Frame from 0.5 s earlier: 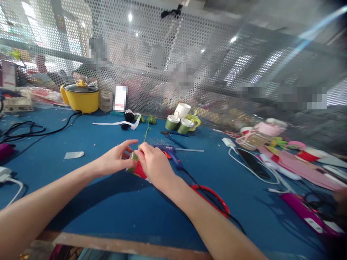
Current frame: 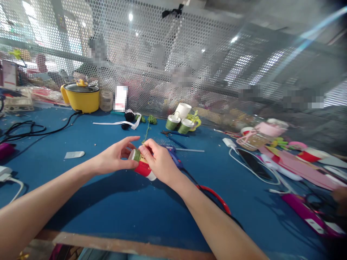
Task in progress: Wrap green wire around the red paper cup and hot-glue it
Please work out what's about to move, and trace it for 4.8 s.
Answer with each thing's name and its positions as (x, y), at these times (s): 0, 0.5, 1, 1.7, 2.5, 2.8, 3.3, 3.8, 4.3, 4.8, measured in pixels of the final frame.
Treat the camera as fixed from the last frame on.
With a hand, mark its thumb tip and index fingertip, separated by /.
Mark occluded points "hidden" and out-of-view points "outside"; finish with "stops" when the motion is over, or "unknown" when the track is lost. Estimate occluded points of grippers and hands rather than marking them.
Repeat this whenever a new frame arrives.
red paper cup: (143, 165) (143, 166) (141, 166) (151, 184) (151, 165) (149, 163) (142, 159) stops
green wire strand: (145, 139) (145, 140) (143, 139) (134, 147) (130, 148) (129, 146) (125, 140) stops
blue hot glue gun: (172, 153) (172, 153) (172, 153) (172, 153) (168, 150) (176, 139) (174, 161) (170, 163) (168, 166) (167, 167)
left hand: (138, 164)/(140, 139) (139, 165)/(141, 141) (137, 164)/(141, 142) (140, 183)/(151, 147) (141, 166)/(135, 125) (139, 164)/(135, 125) (136, 161)/(131, 123) stops
right hand: (140, 146)/(144, 153) (140, 147)/(145, 154) (138, 149)/(140, 154) (117, 125)/(123, 131) (172, 157)/(171, 155) (174, 150)/(174, 147) (168, 168)/(169, 174) (169, 167)/(165, 172) (164, 171)/(168, 176) (164, 171)/(167, 177)

